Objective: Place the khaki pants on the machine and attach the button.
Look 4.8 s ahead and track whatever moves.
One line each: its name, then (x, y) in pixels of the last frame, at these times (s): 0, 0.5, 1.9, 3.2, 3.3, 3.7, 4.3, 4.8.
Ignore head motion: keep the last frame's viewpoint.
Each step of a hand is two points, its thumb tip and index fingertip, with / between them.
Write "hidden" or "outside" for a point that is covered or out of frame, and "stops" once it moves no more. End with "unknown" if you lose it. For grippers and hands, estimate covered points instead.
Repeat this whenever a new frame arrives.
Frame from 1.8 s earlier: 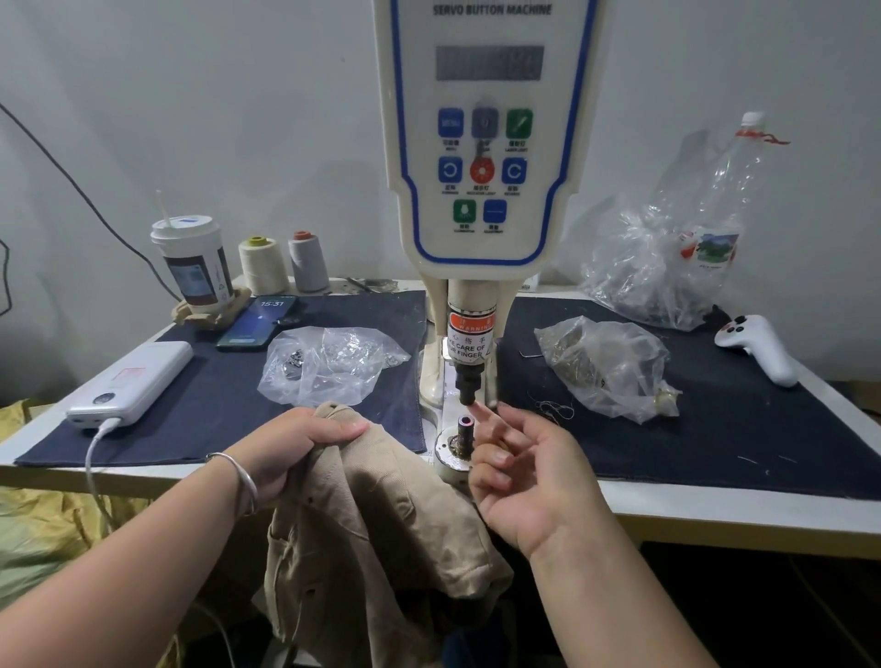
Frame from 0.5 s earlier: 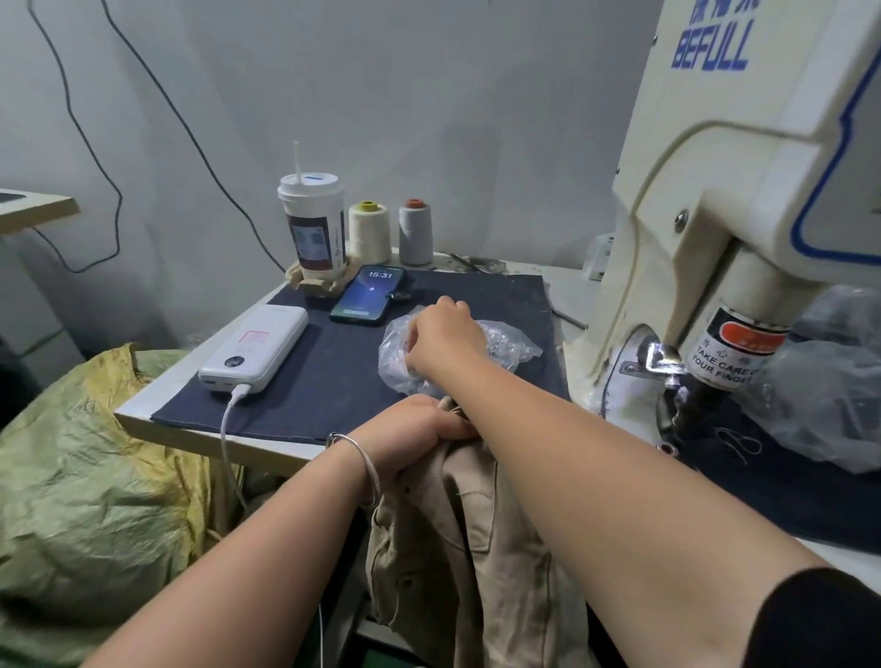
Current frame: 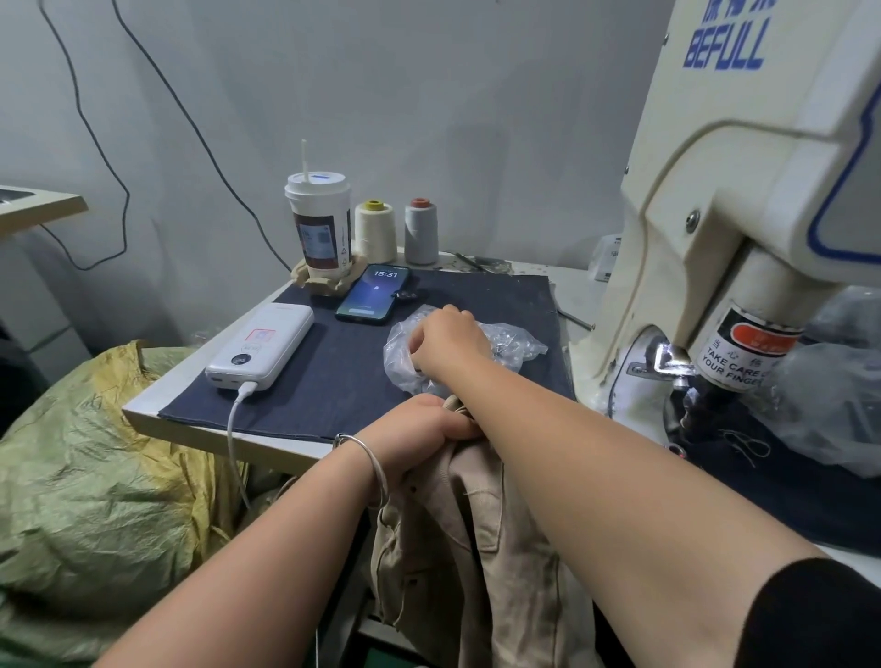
khaki shorts: (475, 551) (476, 552) (513, 566) (527, 577) (523, 573) (524, 580) (526, 588) outside
small metal rivet button: hidden hidden hidden (759, 447) (730, 449) (696, 447) (700, 463) (700, 463)
left hand: (481, 436)/(486, 437) (483, 434)/(484, 436) (537, 430)/(532, 455) (553, 432)/(534, 451) (553, 430)/(532, 450) (547, 430)/(534, 452) (551, 438)/(534, 454) (794, 616)/outside
right hand: (422, 352)/(415, 335) (424, 339)/(413, 332) (804, 474)/(792, 479) (735, 444)/(744, 446) (705, 450)/(712, 449) (671, 443)/(685, 442) (711, 449)/(709, 449) outside/(659, 619)

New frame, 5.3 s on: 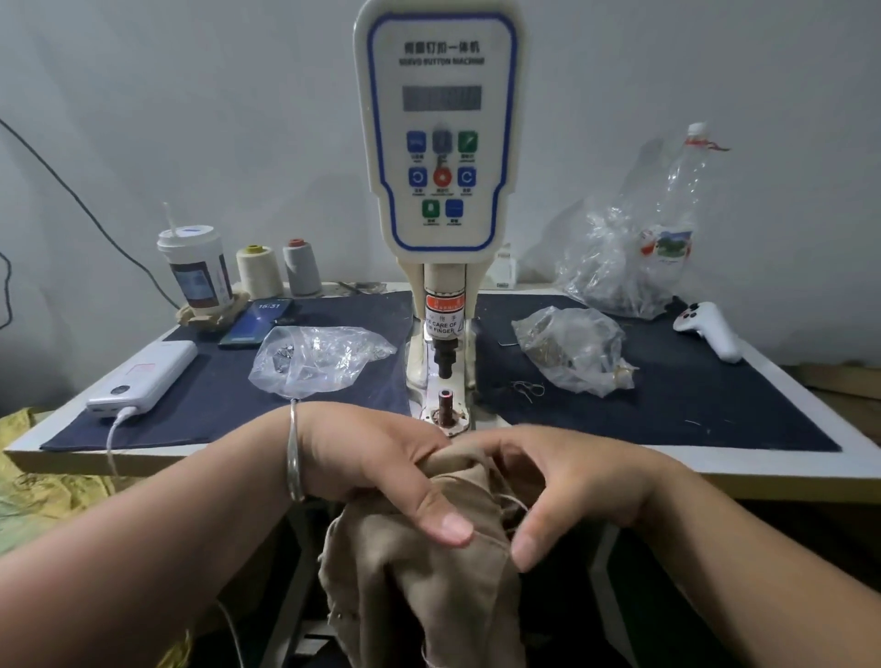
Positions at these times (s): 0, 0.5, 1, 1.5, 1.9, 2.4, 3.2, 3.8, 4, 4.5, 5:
khaki shorts: (424, 565) (469, 551) (499, 512) (455, 496) (451, 498) (446, 494) (445, 495) (450, 497) (461, 494) (443, 521) (514, 569)
left hand: (463, 558)/(482, 547) (423, 506)/(443, 509) (439, 429)/(453, 434) (410, 384)/(385, 414) (413, 386)/(382, 413) (406, 394)/(403, 399) (407, 396)/(401, 403) (409, 383)/(397, 396) (410, 374)/(385, 397) (430, 421)/(425, 447) (366, 484)/(360, 525)
right hand: (499, 565)/(418, 480) (532, 513)/(485, 474) (487, 389)/(489, 426) (464, 362)/(489, 394) (459, 372)/(489, 393) (467, 381)/(484, 397) (472, 386)/(489, 400) (476, 366)/(488, 380) (476, 366)/(486, 379) (485, 404)/(463, 445) (620, 371)/(598, 380)

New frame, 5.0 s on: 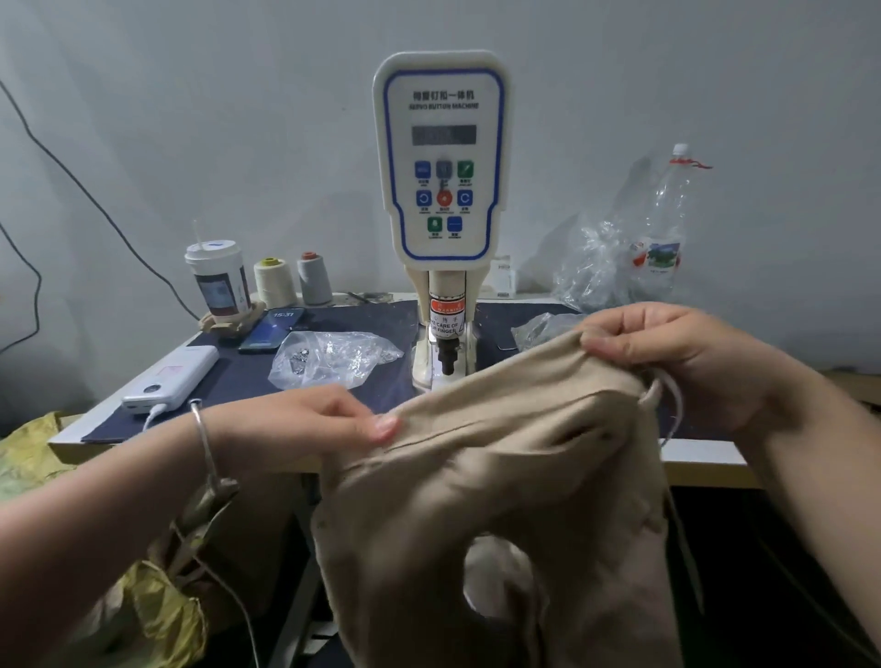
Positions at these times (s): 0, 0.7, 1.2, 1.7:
khaki shorts: (502, 510) (477, 496) outside hidden
left hand: (385, 436)/(377, 482) (236, 386)/(262, 376) unknown
right hand: (588, 353)/(574, 363) (825, 383)/(785, 366) unknown

